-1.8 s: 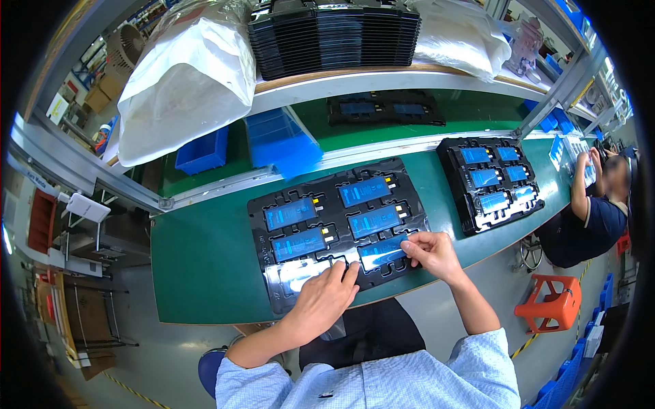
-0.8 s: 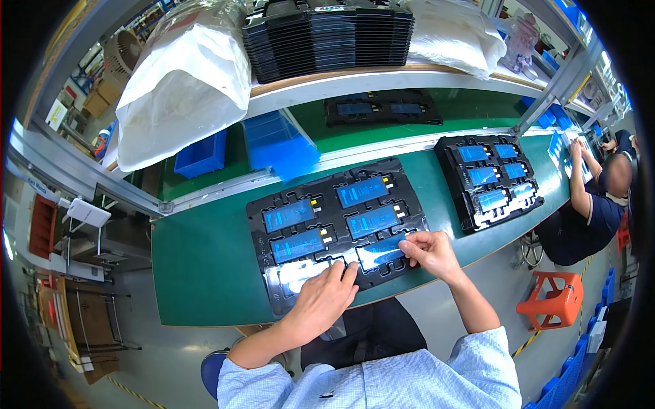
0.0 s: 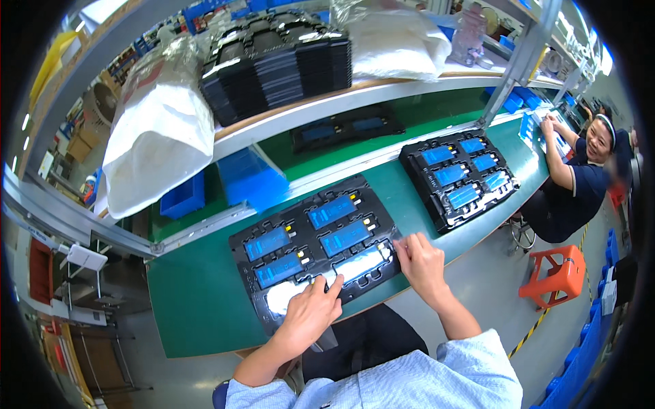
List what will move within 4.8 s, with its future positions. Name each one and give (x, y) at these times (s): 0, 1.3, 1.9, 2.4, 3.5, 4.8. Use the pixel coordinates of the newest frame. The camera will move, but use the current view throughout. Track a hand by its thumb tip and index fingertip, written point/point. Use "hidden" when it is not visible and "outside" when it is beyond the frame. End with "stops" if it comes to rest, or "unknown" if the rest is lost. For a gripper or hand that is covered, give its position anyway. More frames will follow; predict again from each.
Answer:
clear plastic backing sheet: (324, 338) hidden hidden hidden hidden (399, 304)
left hand: (338, 303)/(340, 279) (388, 317)/(393, 307) (396, 307)/(398, 298) (402, 303)/(399, 300) (402, 303)/(398, 301) (407, 313)/(402, 287)
right hand: (395, 247)/(407, 248) (388, 313)/(387, 313) (394, 306)/(391, 306) (396, 299)/(390, 303) (400, 297)/(392, 303) (408, 295)/(403, 300)

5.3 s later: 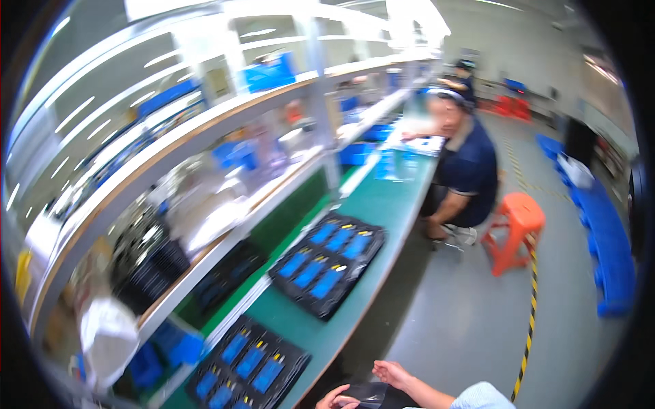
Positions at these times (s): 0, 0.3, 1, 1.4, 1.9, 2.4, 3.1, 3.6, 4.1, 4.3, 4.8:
clear plastic backing sheet: (366, 395) outside outside outside hidden hidden hidden hidden hidden hidden hidden
left hand: (357, 404)/(348, 385) outside outside outside outside outside (176, 352)/(169, 355) (166, 343)/(172, 346) (218, 403)/(215, 400) (217, 404)/(213, 406) (210, 402)/(207, 406)
right hand: (377, 362)/(376, 369) (351, 384)/(354, 390) (335, 401)/(346, 400) (336, 396)/(349, 395) (339, 395)/(341, 396) (332, 398)/(337, 397) (324, 398)/(331, 398) (329, 397)/(336, 397) (299, 341)/(316, 340) (295, 343)/(313, 342) (289, 341)/(307, 343)

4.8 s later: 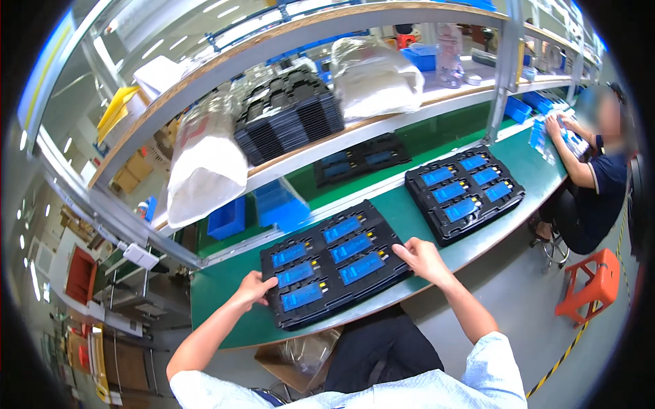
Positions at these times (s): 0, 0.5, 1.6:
black plastic tray of six blue-covered batteries: (329, 262) (379, 234) (466, 185)
left hand: (276, 278)/(268, 281) (309, 255)/(301, 259) (425, 198)/(412, 186)
right hand: (395, 248)/(407, 258) (454, 212)/(452, 224) (469, 195)/(476, 198)

